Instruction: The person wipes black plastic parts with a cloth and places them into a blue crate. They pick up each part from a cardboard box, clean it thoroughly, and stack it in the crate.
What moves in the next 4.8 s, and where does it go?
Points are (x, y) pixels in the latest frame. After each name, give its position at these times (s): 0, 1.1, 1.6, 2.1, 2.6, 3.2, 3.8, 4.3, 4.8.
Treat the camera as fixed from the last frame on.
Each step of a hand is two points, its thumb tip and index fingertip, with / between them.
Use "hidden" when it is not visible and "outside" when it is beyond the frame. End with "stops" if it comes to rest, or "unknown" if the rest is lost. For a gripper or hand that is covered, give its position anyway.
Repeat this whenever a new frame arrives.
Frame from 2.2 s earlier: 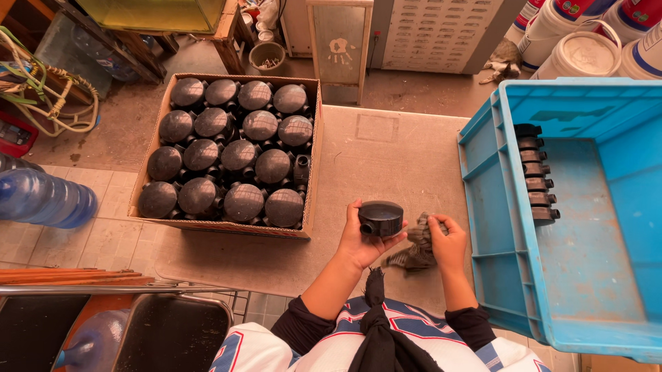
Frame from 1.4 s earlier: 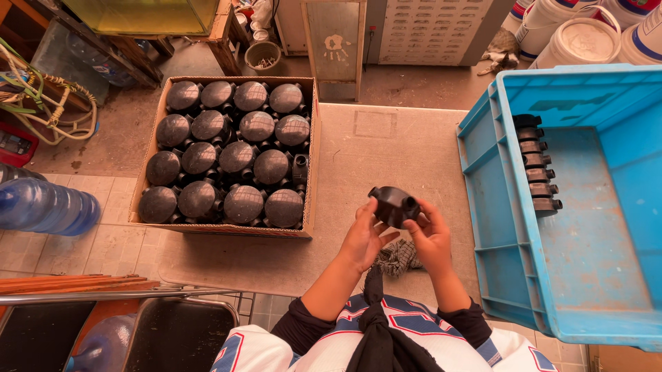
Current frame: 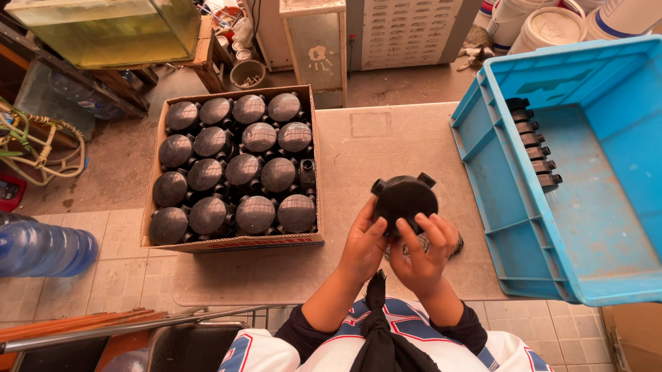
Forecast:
round black plastic junction box: (405, 204) (598, 194) (560, 206) (536, 199) (533, 199) (536, 197) (544, 196) (545, 194) (545, 189)
left hand: (383, 225)/(382, 198) (607, 210)/(597, 178) (595, 224)/(539, 221) (564, 222)/(519, 214) (557, 221)/(513, 213) (558, 210)/(514, 211) (567, 201)/(537, 211) (554, 197)/(523, 207) (565, 179)/(542, 190)
right hand: (402, 238)/(399, 228) (606, 206)/(586, 195) (561, 200)/(551, 210) (539, 190)/(533, 205) (532, 190)/(536, 208) (530, 189)/(531, 202) (575, 187)/(567, 198) (560, 185)/(556, 200) (561, 177)/(555, 191)

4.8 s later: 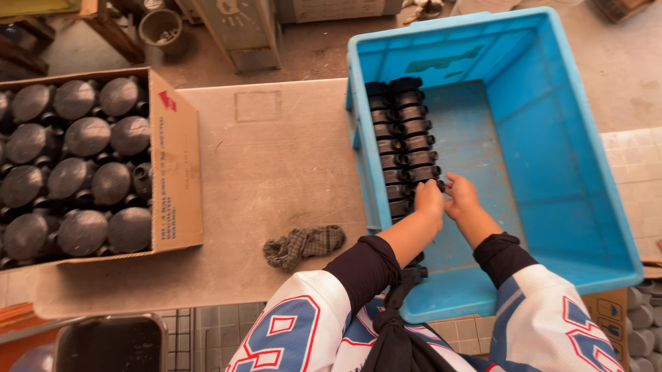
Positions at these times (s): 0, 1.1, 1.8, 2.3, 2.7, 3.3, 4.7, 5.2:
round black plastic junction box: (427, 187) (427, 187) (412, 196) stops
round black plastic junction box: (143, 180) (143, 180) (143, 180) (143, 181) (152, 181) (139, 176) (264, 227) (265, 239)
gray checked cloth: (303, 246) (303, 246) (303, 246) (303, 246) (303, 246) (303, 246) (275, 218) (278, 204)
left hand: (436, 182)/(423, 188) (419, 165)/(424, 190) (281, 170)/(292, 157) (162, 195)/(148, 178) (165, 191)/(146, 167) (163, 193)/(134, 172) (258, 208)/(269, 184) (261, 220)/(276, 193)
right hand: (451, 169)/(447, 183) (447, 172)/(442, 183) (315, 172)/(305, 158) (166, 182)/(165, 159) (177, 177)/(169, 164) (181, 174)/(177, 155) (244, 251)/(242, 231) (257, 213)/(264, 199)

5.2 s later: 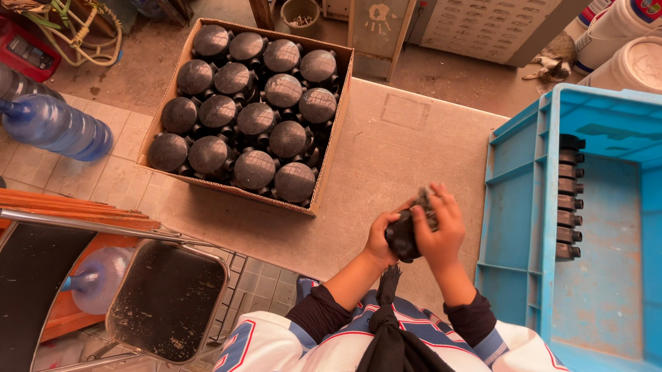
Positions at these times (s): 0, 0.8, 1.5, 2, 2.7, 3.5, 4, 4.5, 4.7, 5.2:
round black plastic junction box: (404, 236) (392, 217) (399, 213) (408, 218) (422, 227) (428, 217) (427, 209) (414, 209) (419, 212) (411, 220)
gray checked cloth: (425, 209) (415, 212) (413, 223) (412, 210) (430, 219) (436, 243) (431, 231) (429, 222) (423, 224) (420, 244)
left hand: (401, 217)/(420, 198) (385, 208)/(404, 188) (382, 205)/(403, 187) (396, 212)/(417, 193) (415, 232)/(427, 201) (423, 214)/(408, 187) (402, 196)/(423, 187) (383, 191)/(410, 186) (397, 195)/(422, 191) (401, 201)/(423, 206)
right hand: (415, 211)/(426, 200) (387, 229)/(387, 216) (379, 246)/(377, 239) (399, 232)/(399, 228) (426, 217)/(425, 215) (440, 223)/(450, 203) (385, 268)/(394, 229) (393, 244)/(393, 232) (410, 246)/(411, 237) (421, 244)/(421, 241)

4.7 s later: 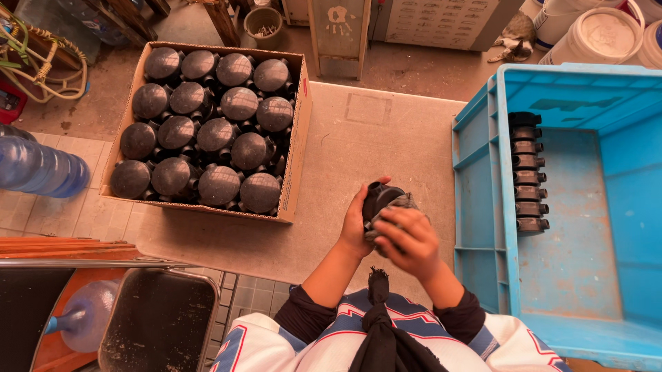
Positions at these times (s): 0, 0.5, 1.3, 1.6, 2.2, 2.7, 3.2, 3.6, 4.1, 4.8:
round black plastic junction box: (383, 206) (377, 215) (378, 230) (364, 211) (373, 218) (360, 199) (357, 199) (370, 202) (379, 217) (381, 217)
gray checked cloth: (394, 217) (390, 237) (397, 218) (415, 230) (422, 233) (409, 235) (421, 236) (382, 220) (392, 241) (423, 249)
left hand: (365, 192)/(388, 185) (369, 197)/(391, 200) (380, 206)/(386, 209) (359, 185)/(366, 188) (359, 198)/(370, 198) (334, 184)/(348, 183) (328, 186)/(345, 195) (352, 197)/(371, 201) (384, 203)/(387, 215) (377, 195)/(384, 204)
right hand: (378, 241)/(377, 232) (385, 237)/(384, 235) (395, 219)/(393, 219) (416, 217)/(414, 216) (417, 225)/(421, 222) (380, 239)/(377, 234) (375, 243)/(376, 242) (372, 231)/(371, 228) (384, 242)/(387, 242) (419, 238)/(417, 238)

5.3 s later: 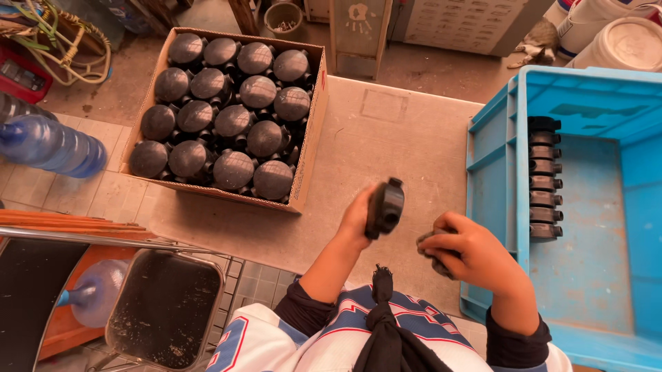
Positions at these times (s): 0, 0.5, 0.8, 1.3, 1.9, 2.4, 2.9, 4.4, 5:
round black plastic junction box: (385, 208) (367, 194) (376, 195) (396, 194) (387, 200) (392, 197) (412, 208) (394, 218) (372, 175)
gray checked cloth: (435, 253) (405, 223) (398, 213) (404, 207) (439, 201) (437, 194) (463, 208) (427, 215) (482, 193)
left hand: (377, 192)/(389, 196) (338, 189)/(355, 188) (381, 182)/(379, 189) (385, 177)/(404, 188) (374, 173)/(394, 191) (373, 180)/(398, 186) (421, 225)/(423, 202) (402, 210)/(393, 196) (348, 157)/(354, 173)
right hand: (431, 253)/(427, 253) (391, 228)/(390, 225) (401, 211)/(399, 201) (395, 222)/(395, 214) (434, 204)/(436, 203) (445, 185)/(444, 180) (449, 204)/(450, 207) (410, 220)/(407, 200) (485, 183)/(511, 163)

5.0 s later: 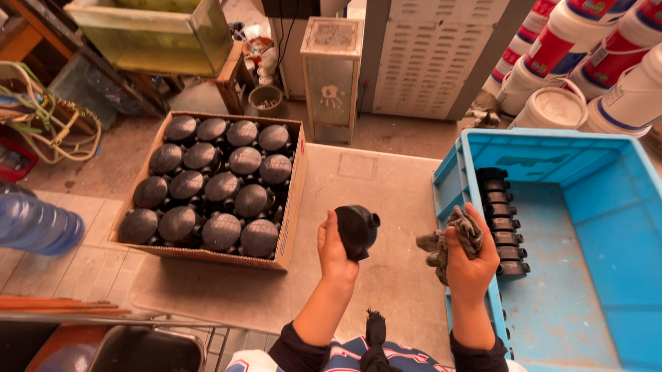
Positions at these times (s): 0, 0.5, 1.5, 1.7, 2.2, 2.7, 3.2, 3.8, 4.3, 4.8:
round black plastic junction box: (354, 231) (371, 242) (352, 229) (365, 259) (372, 273) (370, 269) (369, 265) (367, 274) (371, 276) (367, 260)
gray checked cloth: (451, 240) (434, 230) (370, 240) (372, 234) (382, 263) (373, 270) (402, 276) (377, 259) (389, 278) (402, 288)
left hand: (331, 217)/(338, 231) (354, 224)/(350, 230) (325, 237)/(351, 216) (352, 243)/(380, 229) (353, 254)/(368, 268) unknown
right hand: (452, 231)/(470, 212) (431, 215)/(444, 192) (346, 273)/(343, 253) (360, 249)/(355, 236) (382, 281)/(372, 248) (355, 289)/(364, 257) (359, 283)/(368, 257) (381, 259)/(378, 243) (365, 266)/(361, 259) (396, 270)/(393, 269)

